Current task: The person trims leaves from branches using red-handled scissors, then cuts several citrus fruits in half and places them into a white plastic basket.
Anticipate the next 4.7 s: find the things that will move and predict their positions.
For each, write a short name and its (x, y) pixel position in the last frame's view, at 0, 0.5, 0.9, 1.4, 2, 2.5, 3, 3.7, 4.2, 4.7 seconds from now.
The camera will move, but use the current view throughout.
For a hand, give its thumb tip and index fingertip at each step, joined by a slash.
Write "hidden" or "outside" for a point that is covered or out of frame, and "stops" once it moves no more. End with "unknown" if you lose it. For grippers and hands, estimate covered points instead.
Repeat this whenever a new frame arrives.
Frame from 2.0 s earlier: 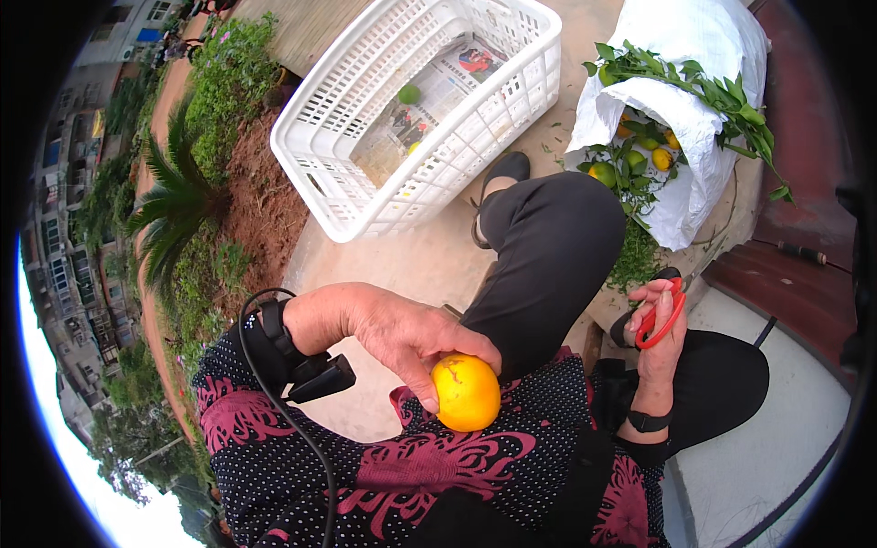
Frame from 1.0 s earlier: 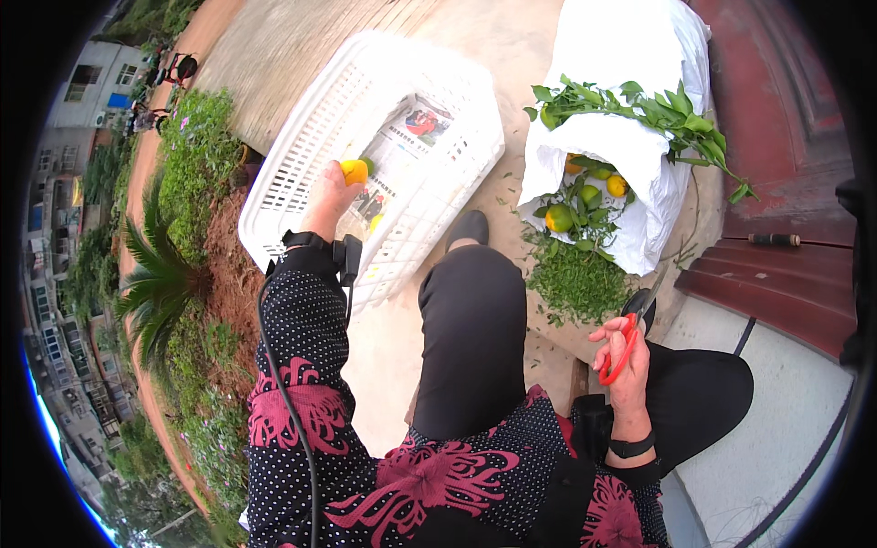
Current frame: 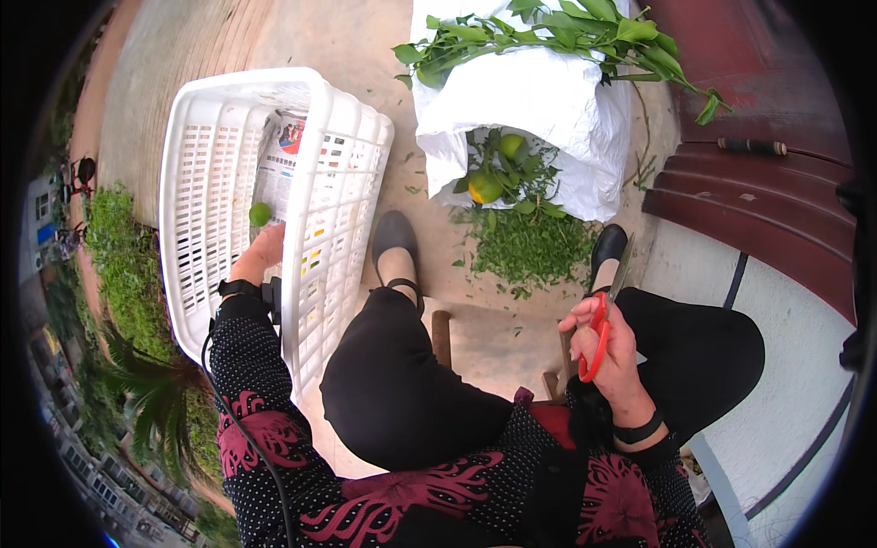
red-handled scissors: (600, 326) (606, 356) (615, 375) (611, 360) (608, 353) (603, 362) (654, 357) (668, 384) (676, 369) (675, 373)
yellow-orange citrus fruit: hidden hidden hidden hidden hidden (513, 141) (620, 316) (636, 380) (630, 362) (622, 357)
left hand: (291, 242)/(289, 228) (286, 210)/(267, 221) (488, 176)/(487, 175) (472, 110)/(465, 96) (485, 128)/(472, 114) (534, 153)/(500, 122) (616, 357)/(626, 278) (627, 431)/(662, 347) (623, 417)/(644, 324) (582, 338)/(639, 340)
right hand: (580, 329)/(575, 308) (582, 379)/(591, 355) (602, 395)/(618, 367) (598, 385)/(617, 358) (596, 376)/(615, 352) (591, 384)/(610, 358) (635, 364)/(626, 355) (638, 401)/(648, 347) (643, 374)/(661, 336) (641, 376)/(653, 352)

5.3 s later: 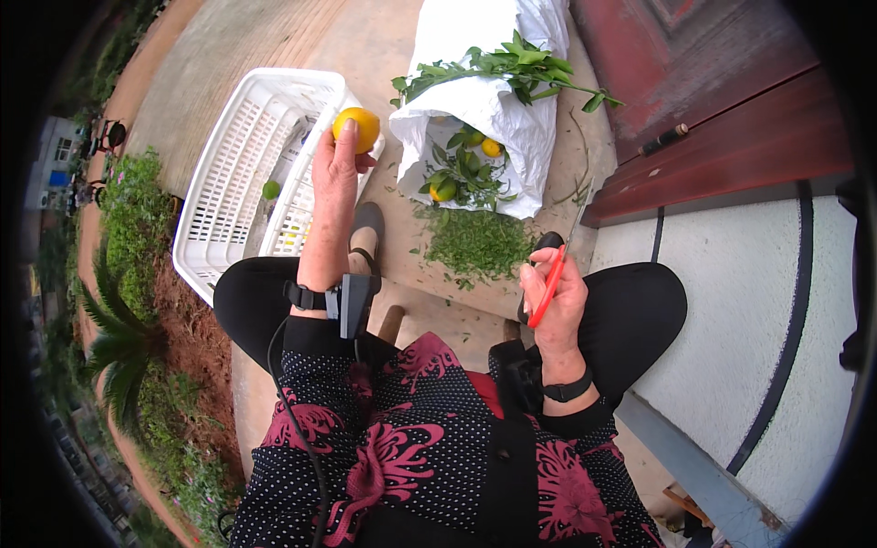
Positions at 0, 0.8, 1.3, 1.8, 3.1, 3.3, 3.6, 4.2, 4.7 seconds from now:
red-handled scissors: (554, 274) (518, 259) (519, 252) (542, 242) (565, 251) stops
left hand: (346, 124)/(359, 130) (284, 195)/(282, 199) (290, 199)/(286, 210) (327, 141)/(317, 158) unknown
right hand: (519, 269)/(530, 259) (485, 262)/(497, 247) (485, 254)/(497, 239) (515, 243)/(520, 231) (527, 264)/(537, 251) (525, 264)/(536, 252) (523, 266)/(532, 253) stops

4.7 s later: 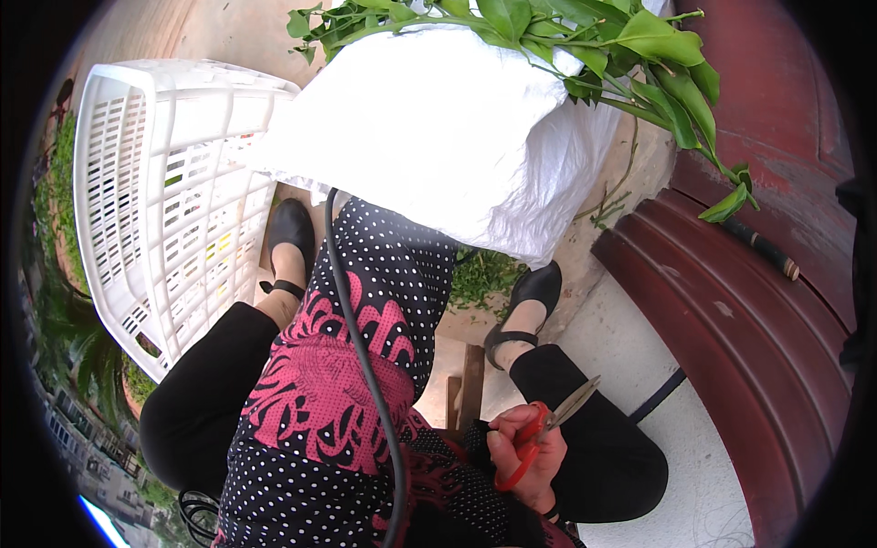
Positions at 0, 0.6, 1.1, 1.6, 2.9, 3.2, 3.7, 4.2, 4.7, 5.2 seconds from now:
red-handled scissors: (540, 433) (535, 436) (525, 453) (510, 485) (514, 478) (501, 477) (517, 488) (504, 488) (502, 480) (517, 474)
yellow citrus fruit with brown spot: hidden hidden hidden hidden (477, 470) (472, 466) (476, 480) (449, 471) (440, 446) (452, 471)
right hand: (482, 435)/(502, 416) (478, 437)/(499, 416) (469, 455)/(489, 436) (461, 479)/(479, 464) (509, 481)/(495, 453) (491, 483)/(483, 448) (523, 491)/(482, 464) (505, 492)/(478, 471) (467, 481)/(476, 463) (481, 470)/(491, 459)

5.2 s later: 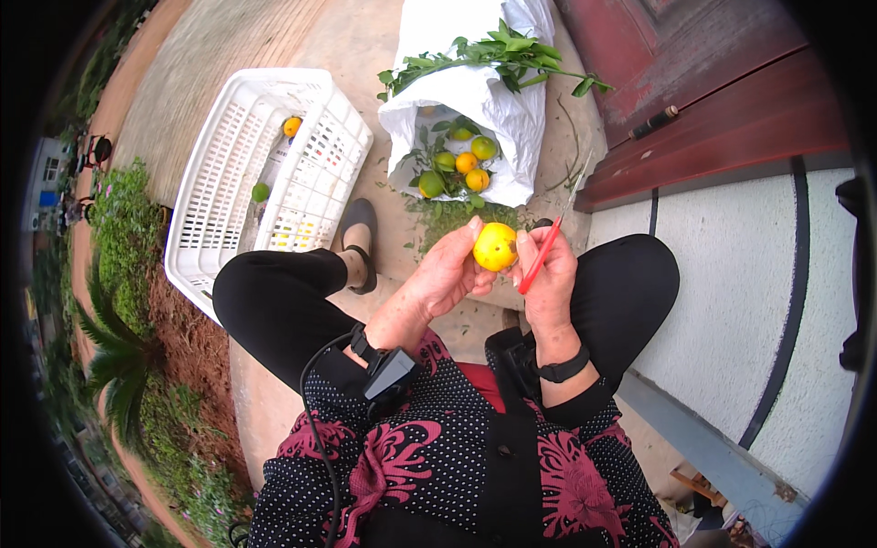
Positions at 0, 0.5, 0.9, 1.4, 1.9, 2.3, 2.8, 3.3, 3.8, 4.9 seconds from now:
red-handled scissors: (547, 247) (543, 248) (529, 243) (528, 241) (526, 240) (530, 242) (535, 249) (550, 254) (545, 252) (540, 246)
yellow citrus fruit with brown spot: (496, 247) (285, 151) hidden hidden hidden hidden hidden hidden hidden hidden
small orange citrus fruit: (466, 163) (466, 163) (466, 163) (466, 163) (466, 163) (466, 163) (466, 163) hidden hidden (469, 215)
left hand: (473, 215)/(505, 240) (283, 144)/(280, 152) (271, 191)/(268, 202) (273, 213)/(280, 210) (273, 217)/(276, 219) (266, 157)/(263, 173) (467, 176)/(474, 169) (475, 188)/(477, 179) (477, 197)/(481, 182) (458, 161)/(496, 175)
right hand: (516, 236)/(522, 235) (515, 243)/(521, 238) (500, 242)/(508, 237) (500, 239)/(506, 234) (496, 238)/(506, 234) (499, 241)/(509, 236) (503, 251)/(512, 245) (515, 259)/(525, 247) (511, 258)/(520, 248) (512, 239)/(519, 231)

